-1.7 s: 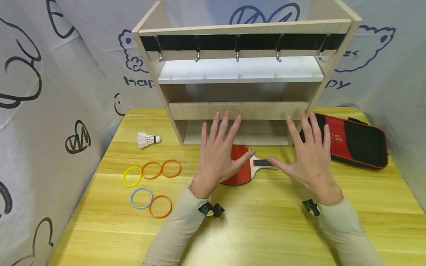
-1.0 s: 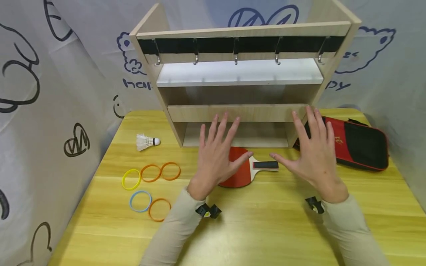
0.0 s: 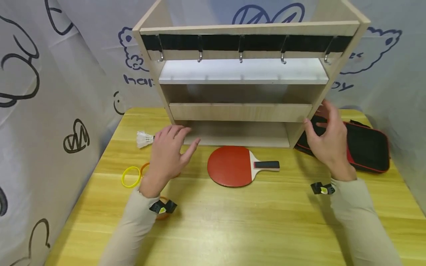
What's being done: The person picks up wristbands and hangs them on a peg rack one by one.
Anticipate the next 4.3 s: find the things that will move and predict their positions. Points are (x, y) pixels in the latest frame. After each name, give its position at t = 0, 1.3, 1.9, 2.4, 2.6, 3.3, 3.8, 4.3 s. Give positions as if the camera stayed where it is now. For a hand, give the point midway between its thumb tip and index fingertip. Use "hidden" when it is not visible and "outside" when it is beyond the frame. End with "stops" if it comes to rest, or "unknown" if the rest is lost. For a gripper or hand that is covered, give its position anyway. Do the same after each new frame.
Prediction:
orange wristband: hidden (171, 168) (170, 164) (177, 154) (182, 145) (172, 81) (160, 61) (160, 72)
left hand: (194, 136) (167, 161) (166, 155) (173, 150) (176, 141) (159, 89) (151, 76) (153, 83)

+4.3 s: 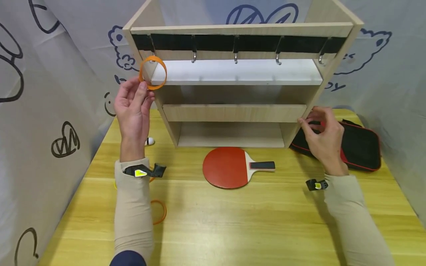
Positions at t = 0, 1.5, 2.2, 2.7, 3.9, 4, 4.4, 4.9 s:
orange wristband: (147, 174) (147, 174) (147, 174) (146, 174) (150, 169) (152, 167) (156, 164) (167, 152)
left hand: (146, 84) (150, 132) (150, 152) (148, 163) (148, 161) (148, 160) (151, 157) (157, 149)

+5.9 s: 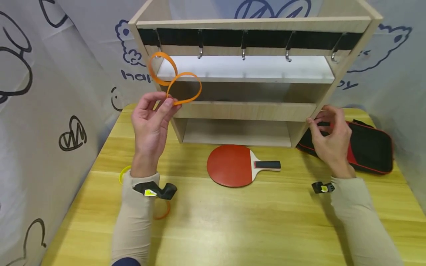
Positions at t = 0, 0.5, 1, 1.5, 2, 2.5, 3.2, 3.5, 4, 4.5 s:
orange wristband: (184, 89) (191, 74) (193, 65) (197, 70) (207, 63) (207, 63) (206, 62) (206, 70) (201, 70) (201, 70)
left hand: (169, 100) (175, 90) (181, 82) (191, 89) (198, 97) (197, 103) (201, 83) (204, 88) (198, 92) (186, 113)

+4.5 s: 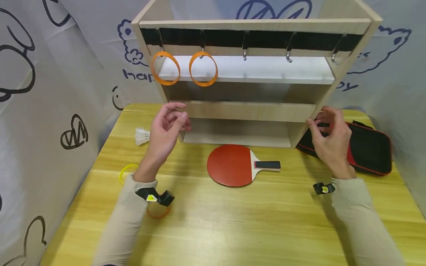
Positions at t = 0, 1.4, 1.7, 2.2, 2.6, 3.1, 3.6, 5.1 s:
yellow wristband: (128, 174) (128, 174) (130, 177) (130, 178) (137, 171) (144, 159) (168, 141) (228, 90)
left hand: (187, 112) (142, 152) (139, 160) (132, 169) (133, 163) (139, 154) (160, 140) (215, 102)

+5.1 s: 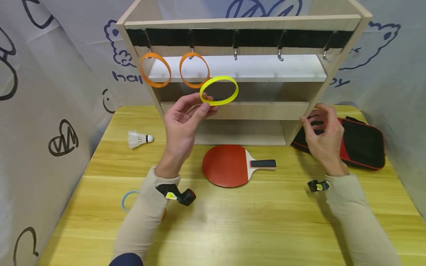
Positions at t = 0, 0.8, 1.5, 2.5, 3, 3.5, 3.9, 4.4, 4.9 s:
yellow wristband: (219, 91) (233, 68) stops
left hand: (207, 103) (225, 86) (228, 89) (204, 111) (196, 130) (188, 153) (177, 164) (168, 179) (167, 192)

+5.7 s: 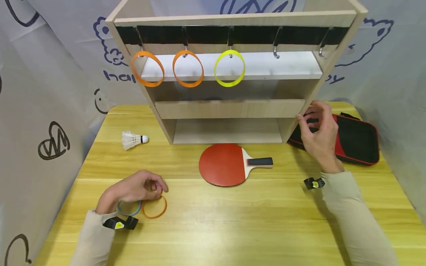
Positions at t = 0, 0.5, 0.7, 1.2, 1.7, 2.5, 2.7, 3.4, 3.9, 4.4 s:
orange wristband: (154, 206) (162, 198) (173, 193) (196, 168) (224, 153) (260, 99) (264, 87) (271, 81) (277, 86) (279, 62)
left hand: (165, 191) (167, 185) (170, 180) (188, 163) (208, 146) (240, 103) (244, 94) (251, 91) (257, 96) (260, 78)

